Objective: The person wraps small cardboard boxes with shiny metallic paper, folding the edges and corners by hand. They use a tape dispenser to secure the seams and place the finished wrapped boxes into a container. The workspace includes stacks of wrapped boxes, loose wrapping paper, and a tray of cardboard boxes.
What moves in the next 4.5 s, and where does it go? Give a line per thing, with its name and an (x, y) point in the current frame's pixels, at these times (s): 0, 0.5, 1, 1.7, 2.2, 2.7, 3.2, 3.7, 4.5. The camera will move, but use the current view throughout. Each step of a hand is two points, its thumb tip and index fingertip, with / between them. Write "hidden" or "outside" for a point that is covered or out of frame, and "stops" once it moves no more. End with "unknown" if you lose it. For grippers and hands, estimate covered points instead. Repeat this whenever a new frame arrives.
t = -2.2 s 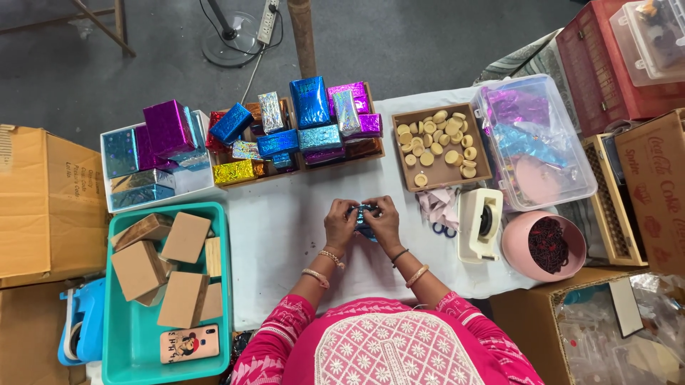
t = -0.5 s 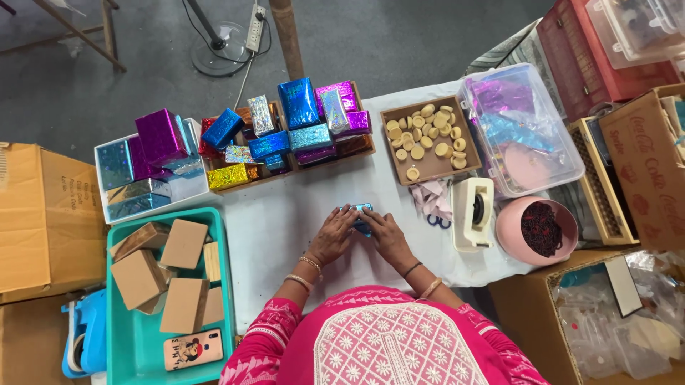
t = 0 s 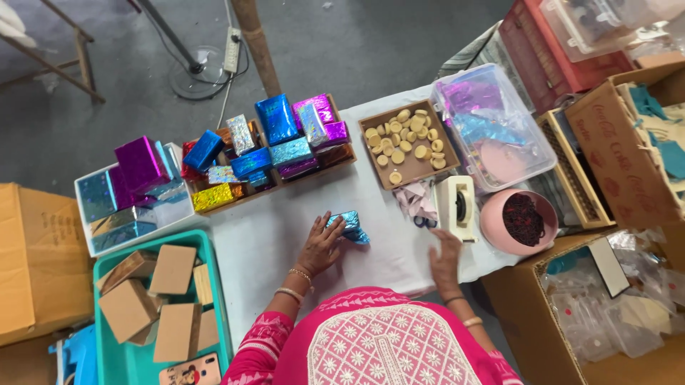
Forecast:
right hand: (431, 248)/(434, 230) (480, 232)/(475, 230) (468, 234)/(471, 233) (473, 234)/(475, 236) (474, 247)/(477, 248) (467, 246)/(465, 249) (376, 231)/(380, 229) (346, 220)/(352, 219) (351, 227)/(354, 214)

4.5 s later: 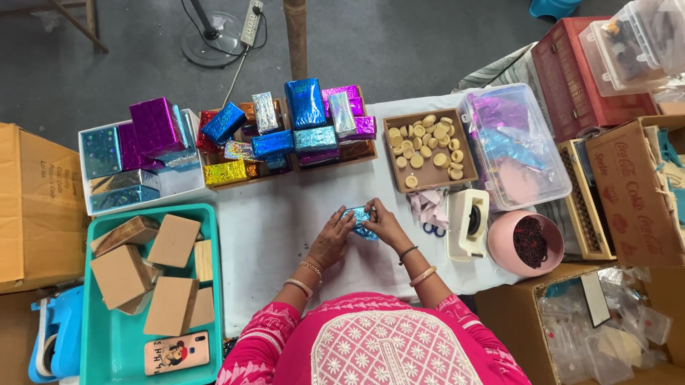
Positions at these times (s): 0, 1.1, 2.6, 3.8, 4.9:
small box wrapped in light blue metallic paper: (362, 221) (356, 205) (354, 210) (343, 211) (354, 207)
left hand: (345, 237)/(356, 217) (338, 212)/(330, 202) (352, 223)/(346, 197) (353, 219)/(342, 197) (354, 207)/(345, 200)
right hand: (362, 222)/(367, 211) (364, 240)/(365, 227) (374, 193)/(378, 186) (354, 208)/(342, 199) (366, 210)/(381, 191)

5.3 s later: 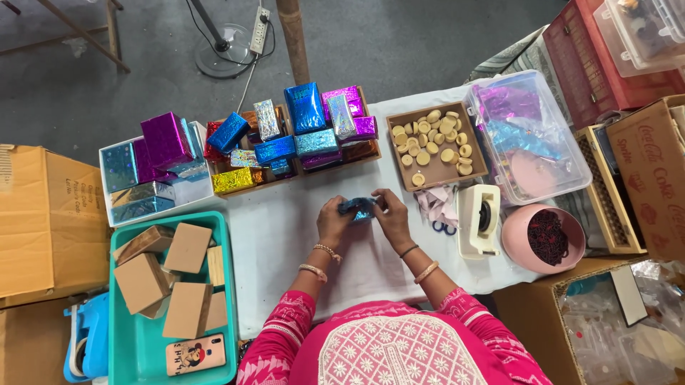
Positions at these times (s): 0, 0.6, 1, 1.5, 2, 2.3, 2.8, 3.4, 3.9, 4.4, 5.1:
left hand: (356, 209)/(347, 205) (359, 209)/(351, 205) (358, 206)/(349, 207) (355, 204)/(349, 208) (352, 205)/(348, 206) (351, 205)/(347, 203) (350, 216)/(340, 214) (353, 214)/(351, 209) (357, 222)/(358, 211) stops
right hand: (375, 205)/(375, 194) (369, 209)/(382, 195) (366, 211)/(371, 199) (365, 214)/(368, 198) (363, 205)/(369, 200) (360, 213)/(363, 205) (360, 212)/(355, 205) (362, 213)/(361, 200) (366, 212)/(362, 197) (363, 197)/(359, 192) (360, 198)/(361, 194)

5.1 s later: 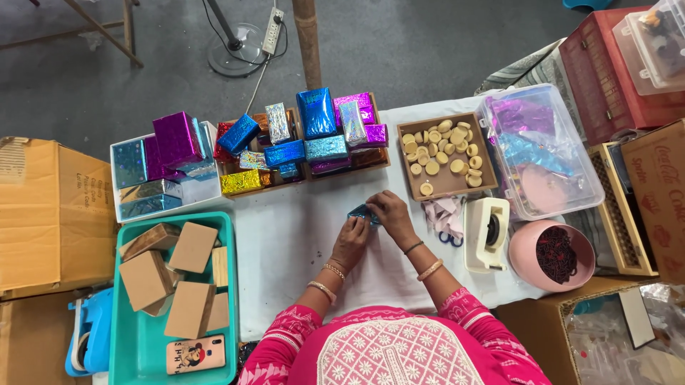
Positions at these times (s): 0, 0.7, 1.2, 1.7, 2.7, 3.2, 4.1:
right hand: (368, 205)/(369, 201) (376, 206)/(374, 202) (374, 210)/(369, 201) (374, 211)/(372, 205) (372, 209)/(374, 204) (401, 202)/(407, 200) (500, 276)/(513, 263)

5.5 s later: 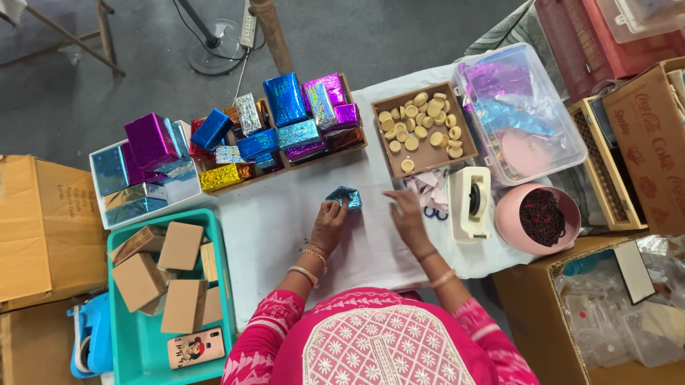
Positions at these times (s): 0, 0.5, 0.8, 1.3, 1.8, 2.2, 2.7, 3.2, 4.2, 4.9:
left hand: (335, 215)/(346, 197) (338, 216)/(345, 198) (337, 215)/(345, 197) (337, 214)/(346, 196) (339, 215)/(346, 197) (342, 216)/(347, 202) (333, 194)/(328, 181) (333, 193)/(335, 189) (335, 198)/(339, 194) (339, 203)/(339, 199)
right hand: (392, 205)/(386, 192) (349, 193)/(344, 186) (348, 189)/(345, 184) (355, 190)/(357, 177) (349, 190)/(346, 181) (347, 193)/(345, 182) (348, 194)/(345, 182) (350, 193)/(346, 185) (353, 191)/(349, 189) (349, 199)/(350, 196)

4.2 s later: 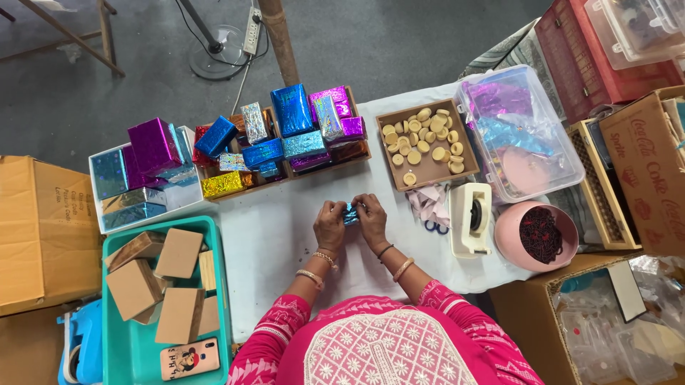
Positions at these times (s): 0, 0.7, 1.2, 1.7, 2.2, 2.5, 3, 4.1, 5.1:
left hand: (340, 210)/(345, 206) (344, 215)/(345, 211) (347, 224)/(348, 210) (345, 225)/(346, 209) stops
right hand: (358, 204)/(355, 202) (355, 212)/(356, 208) (355, 220)/(354, 212) (360, 222)/(356, 210) (363, 226)/(357, 213) (365, 228)/(357, 213) (372, 238)/(364, 217) (413, 266)/(413, 257) (413, 263)/(412, 253)

